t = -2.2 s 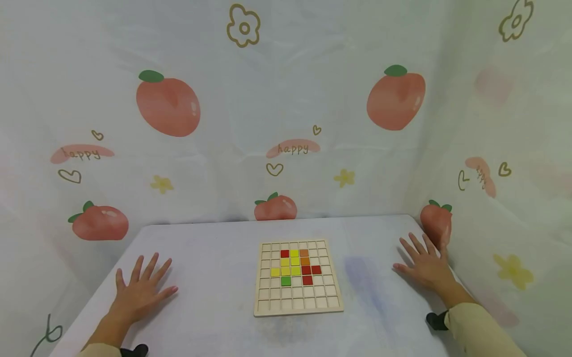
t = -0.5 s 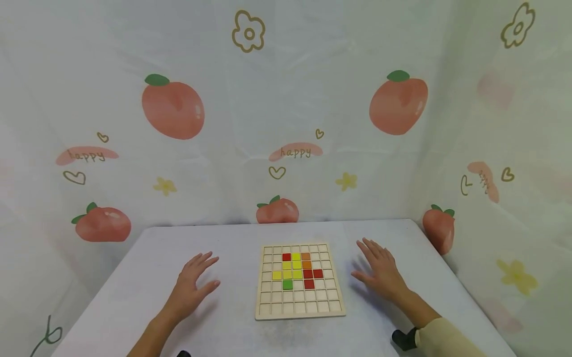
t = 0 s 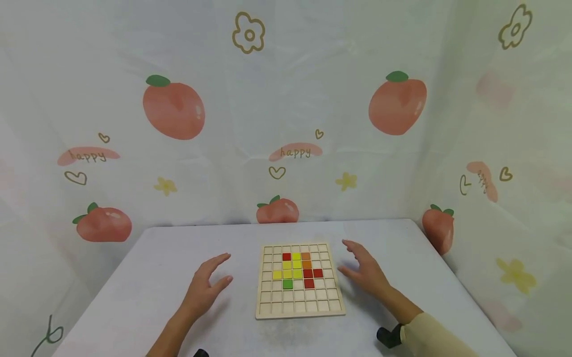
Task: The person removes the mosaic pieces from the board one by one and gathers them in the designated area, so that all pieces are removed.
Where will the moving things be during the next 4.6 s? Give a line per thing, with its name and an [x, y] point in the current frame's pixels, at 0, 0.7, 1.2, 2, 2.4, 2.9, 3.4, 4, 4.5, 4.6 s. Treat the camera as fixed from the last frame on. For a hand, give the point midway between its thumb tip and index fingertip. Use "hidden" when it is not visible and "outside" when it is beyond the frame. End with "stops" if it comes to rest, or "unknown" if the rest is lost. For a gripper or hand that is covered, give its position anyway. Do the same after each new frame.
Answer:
red square mosaic tile: [318, 273] [318, 273] [318, 273] [317, 272] [316, 272] [317, 271] [317, 272] [320, 267] [326, 264] [329, 263]
left hand: [226, 268] [240, 268] [249, 275] [258, 290] unknown
right hand: [339, 256] [321, 261] [316, 268] [314, 275] [315, 273] [316, 273] [313, 275] [315, 268] [323, 265] [326, 265]

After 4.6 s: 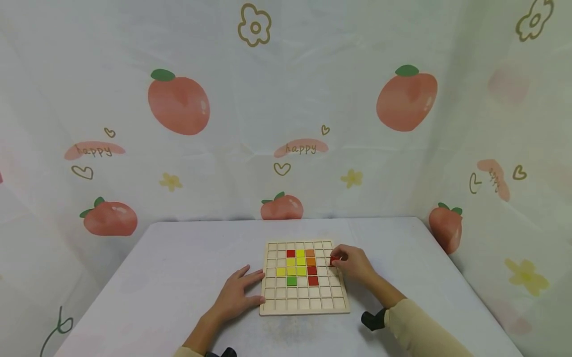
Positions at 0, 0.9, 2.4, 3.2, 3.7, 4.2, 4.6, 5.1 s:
red square mosaic tile: [333, 261] [353, 251] [359, 251] stops
right hand: [330, 263] [350, 254] [364, 240] [353, 238] [340, 243] [326, 246] [317, 250] [308, 255]

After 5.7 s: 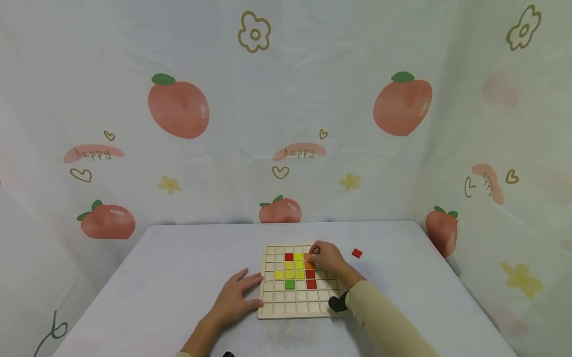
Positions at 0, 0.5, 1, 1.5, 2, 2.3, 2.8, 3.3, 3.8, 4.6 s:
orange square mosaic tile: [307, 257] [307, 256] [307, 256] [309, 254] [318, 250] [327, 248] [346, 247] [359, 247] [369, 248] [369, 251]
right hand: [306, 259] [307, 257] [303, 257] [303, 256] [312, 253] [321, 252] [341, 250] [354, 249] [365, 250] [365, 253]

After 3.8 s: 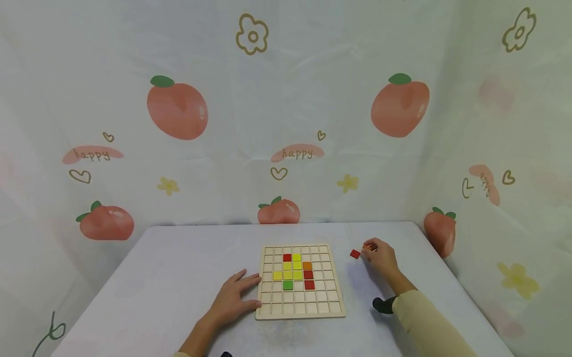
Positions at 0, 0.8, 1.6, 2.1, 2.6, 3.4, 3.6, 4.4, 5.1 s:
right hand: [363, 251] [363, 254] [363, 248] [355, 240] [340, 240] [319, 251] [312, 256] [305, 266] [304, 267]

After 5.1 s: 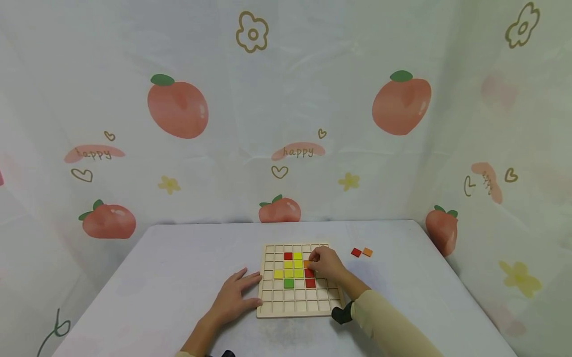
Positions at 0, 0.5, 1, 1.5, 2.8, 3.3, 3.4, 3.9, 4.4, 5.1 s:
orange square mosaic tile: [307, 264] [308, 263] [308, 263] [311, 261] [342, 248] stops
right hand: [305, 266] [306, 265] [304, 264] [308, 262] [342, 249] [345, 249] [345, 249] [350, 242] [346, 241] [330, 252]

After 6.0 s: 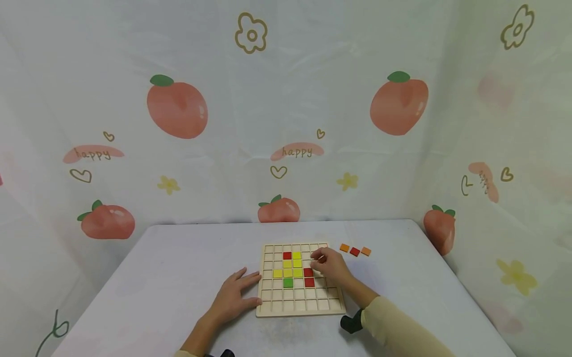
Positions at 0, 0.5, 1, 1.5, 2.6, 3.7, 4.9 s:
red square mosaic tile: [308, 273] [308, 273] [306, 272] [306, 271] [311, 268] [329, 254] [342, 257]
right hand: [309, 264] [306, 271] [306, 274] [306, 274] [306, 270] [328, 255] [342, 259]

